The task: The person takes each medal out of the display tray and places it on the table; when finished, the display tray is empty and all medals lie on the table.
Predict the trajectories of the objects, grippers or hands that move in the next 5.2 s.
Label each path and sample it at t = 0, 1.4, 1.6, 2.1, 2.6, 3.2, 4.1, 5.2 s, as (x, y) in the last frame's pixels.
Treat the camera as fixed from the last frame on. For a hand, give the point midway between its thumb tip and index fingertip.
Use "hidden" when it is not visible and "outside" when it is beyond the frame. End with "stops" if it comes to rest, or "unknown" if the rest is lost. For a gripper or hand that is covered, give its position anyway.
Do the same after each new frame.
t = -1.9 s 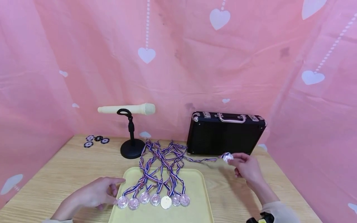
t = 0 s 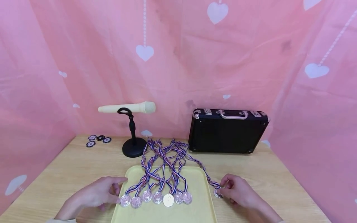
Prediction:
silver medal with striped ribbon: (187, 198) (186, 196) (187, 195) (190, 187) (197, 165) (212, 143) (256, 116) (230, 188)
right hand: (225, 191) (193, 199) (193, 198) (194, 190) (201, 166) (216, 143) (260, 118) (233, 188)

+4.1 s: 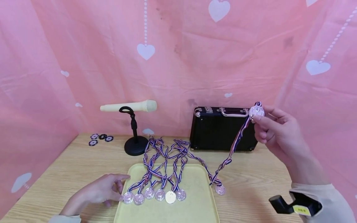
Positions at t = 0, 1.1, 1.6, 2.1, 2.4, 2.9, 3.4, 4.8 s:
silver medal with striped ribbon: (257, 113) (231, 185) (231, 188) (229, 186) (229, 186) (228, 188) hidden hidden
silver medal with striped ribbon: (181, 195) (181, 195) (181, 195) (181, 195) (181, 195) (181, 195) (181, 195) (194, 181)
right hand: (261, 116) (235, 185) (236, 190) (234, 187) (233, 188) (236, 185) (209, 185) (198, 182)

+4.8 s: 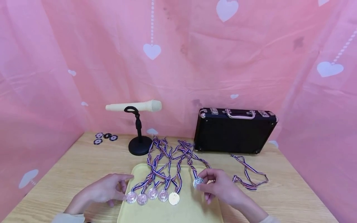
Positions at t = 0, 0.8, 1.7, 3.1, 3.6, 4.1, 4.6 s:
silver medal with striped ribbon: (198, 183) (225, 164) (264, 168) (251, 194) (248, 194) (247, 196) (245, 192)
right hand: (202, 184) (228, 165) (270, 167) (254, 195) (251, 195) (253, 198) (251, 194)

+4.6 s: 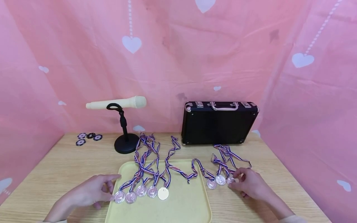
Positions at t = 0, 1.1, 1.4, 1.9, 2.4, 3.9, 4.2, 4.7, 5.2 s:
shiny medal with striped ribbon: (163, 193) (163, 193) (163, 193) (164, 193) (166, 192) (185, 140) (191, 129) (227, 116) (265, 141)
right hand: (237, 182) (206, 183) (182, 191) (172, 193) (172, 195) (189, 142) (196, 131) (232, 117) (271, 142)

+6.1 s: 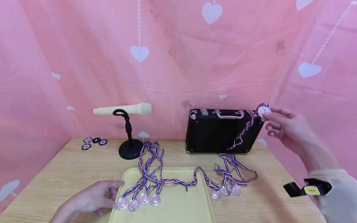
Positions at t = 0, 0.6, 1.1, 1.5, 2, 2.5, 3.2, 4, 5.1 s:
shiny medal with striped ribbon: (264, 111) (248, 189) (249, 194) (247, 187) (249, 190) stops
silver medal with striped ribbon: (155, 200) (155, 200) (155, 200) (155, 200) (155, 200) (155, 200) (155, 200) (162, 202) (175, 179)
right hand: (271, 116) (254, 189) (255, 193) (252, 187) (254, 188) (234, 176) (167, 203) (168, 203) (178, 178)

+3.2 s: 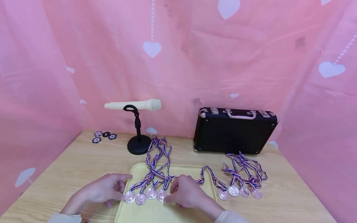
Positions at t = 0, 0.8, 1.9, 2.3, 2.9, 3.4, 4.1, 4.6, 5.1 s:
silver medal with striped ribbon: (162, 196) (168, 199) (182, 177) (191, 164) (209, 146) (250, 140) (321, 138) (297, 105) hidden
right hand: (173, 200) (174, 200) (185, 176) (197, 165) (214, 147) (257, 141) (326, 140) (304, 107) unknown

